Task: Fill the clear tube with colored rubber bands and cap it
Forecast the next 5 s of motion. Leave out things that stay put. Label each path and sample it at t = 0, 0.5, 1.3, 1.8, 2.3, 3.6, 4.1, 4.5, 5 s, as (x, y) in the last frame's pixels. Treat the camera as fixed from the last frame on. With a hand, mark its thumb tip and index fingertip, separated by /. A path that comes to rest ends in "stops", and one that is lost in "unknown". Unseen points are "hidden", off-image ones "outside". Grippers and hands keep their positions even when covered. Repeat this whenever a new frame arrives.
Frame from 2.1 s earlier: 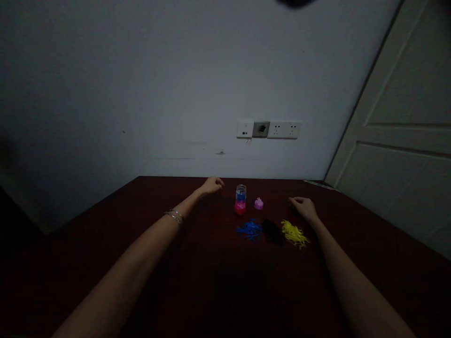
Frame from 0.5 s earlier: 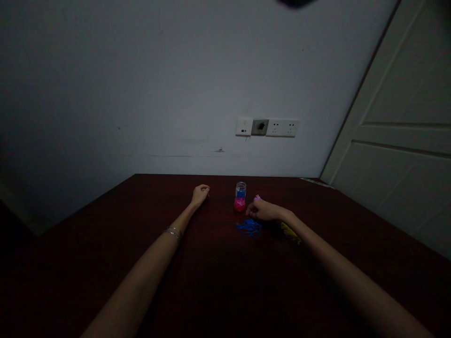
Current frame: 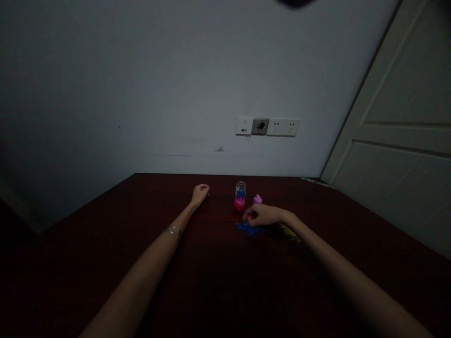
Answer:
bunch of blue rubber bands: (248, 225) (247, 224) (240, 174) (240, 187) hidden hidden hidden hidden hidden
bunch of blue rubber bands: hidden hidden (241, 229) (241, 229) (241, 229) (245, 229) (244, 227) (243, 178) (246, 178)
left hand: (208, 189)/(210, 188) (208, 189)/(210, 188) (207, 190)/(210, 188) (207, 190)/(210, 188) (207, 187)/(209, 187) (243, 237)/(248, 233) (239, 231)/(245, 231) (240, 181)/(243, 180) (241, 179)/(244, 179)
right hand: (251, 226)/(244, 224) (250, 228)/(244, 227) (240, 177)/(238, 175) (240, 182)/(239, 181) (252, 184)/(251, 185) (269, 205)/(267, 207) stops

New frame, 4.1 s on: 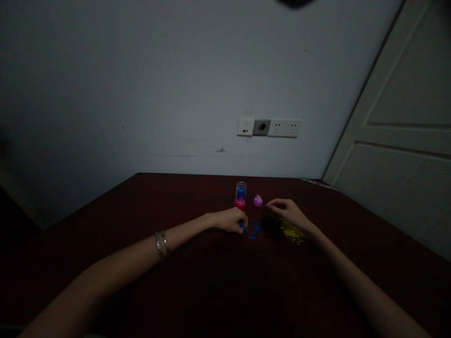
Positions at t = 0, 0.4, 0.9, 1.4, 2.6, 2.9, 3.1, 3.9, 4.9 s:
clear plastic tube: (240, 195) (240, 195) (240, 195) (240, 195) (241, 196) (241, 196) (241, 196) (231, 191) (240, 196)
bunch of blue rubber bands: (244, 227) (244, 178) (247, 178) (248, 176) hidden hidden hidden hidden hidden
left hand: (240, 231)/(245, 231) (240, 181)/(244, 180) (242, 179)/(245, 180) (244, 177)/(246, 177) (241, 192)/(243, 185) (242, 203)/(244, 199) (243, 202)/(244, 198) (232, 197)/(234, 193) (242, 203)/(243, 199)
right hand: (269, 207)/(267, 208) (269, 207)/(267, 209) (270, 208)/(267, 210) (269, 208)/(266, 210) (267, 209)/(265, 211) (267, 210)/(264, 212) (264, 212)/(261, 213) (243, 205)/(238, 204) (257, 216)/(250, 216)

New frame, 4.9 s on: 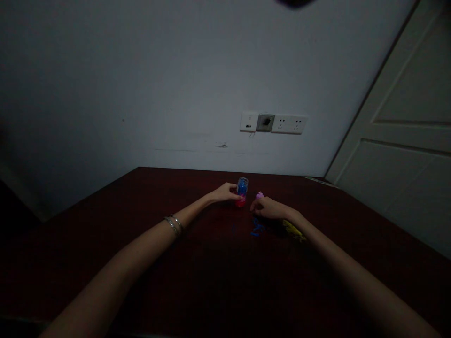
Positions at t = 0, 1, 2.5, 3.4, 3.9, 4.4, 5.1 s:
bunch of blue rubber bands: (257, 227) (255, 228) (244, 230) (244, 173) (241, 177) hidden hidden
left hand: (243, 200)/(244, 195) (232, 231)/(233, 227) (211, 185)/(211, 193) stops
right hand: (258, 213)/(252, 213) (263, 235)/(250, 222) (248, 231)/(244, 231) (248, 175)/(245, 175) (243, 177)/(239, 176) (243, 175)/(243, 177) (246, 171)/(248, 179)

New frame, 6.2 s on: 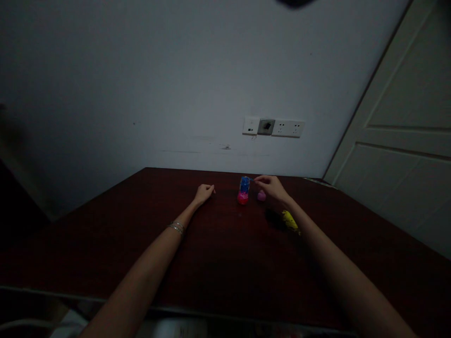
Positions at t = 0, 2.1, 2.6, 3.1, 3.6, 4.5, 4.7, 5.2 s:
left hand: (214, 186)/(215, 194) (214, 187)/(215, 194) (213, 187)/(215, 194) (213, 188)/(214, 195) (214, 188)/(215, 195) (232, 177)/(231, 184) (272, 205)/(269, 205) (273, 222)/(275, 219)

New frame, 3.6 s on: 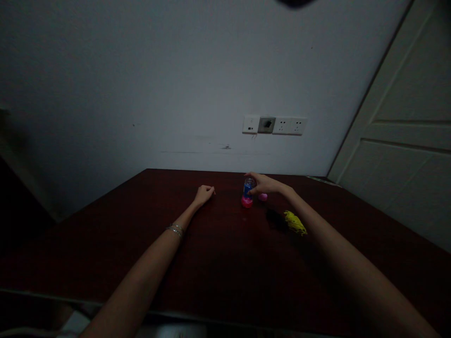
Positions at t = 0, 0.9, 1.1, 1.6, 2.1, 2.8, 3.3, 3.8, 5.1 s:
bunch of black rubber bands: (274, 218) (274, 218) (275, 218) (276, 220) (274, 216) (254, 168) (254, 169) (252, 177) (249, 184)
left hand: (214, 188)/(215, 195) (232, 177)/(231, 184) (273, 206)/(271, 205) (274, 223)/(277, 219) (274, 214)/(280, 215) (254, 170)/(259, 170) (255, 171)/(256, 167) (253, 175)/(254, 172) (242, 173)/(246, 174)
right hand: (250, 193)/(244, 176) (277, 190)/(274, 179) (287, 191)/(284, 182) (301, 200)/(298, 195) (302, 201)/(298, 197) (301, 202)/(297, 197) (301, 201)/(297, 198) (301, 201)/(297, 198) (289, 198)/(285, 195)

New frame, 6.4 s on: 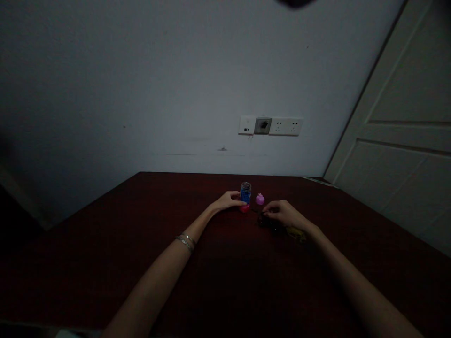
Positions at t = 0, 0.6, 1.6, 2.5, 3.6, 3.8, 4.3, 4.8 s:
left hand: (247, 205)/(248, 198) (246, 204)/(248, 198) (245, 204)/(249, 199) (260, 207)/(260, 205) (279, 234)/(280, 230) (280, 235)/(278, 229) (284, 238)/(281, 233) (287, 240)/(282, 229)
right hand: (266, 214)/(263, 214) (251, 179)/(249, 179) (245, 178)/(244, 184) (290, 186)/(286, 194) (291, 199)/(289, 204) stops

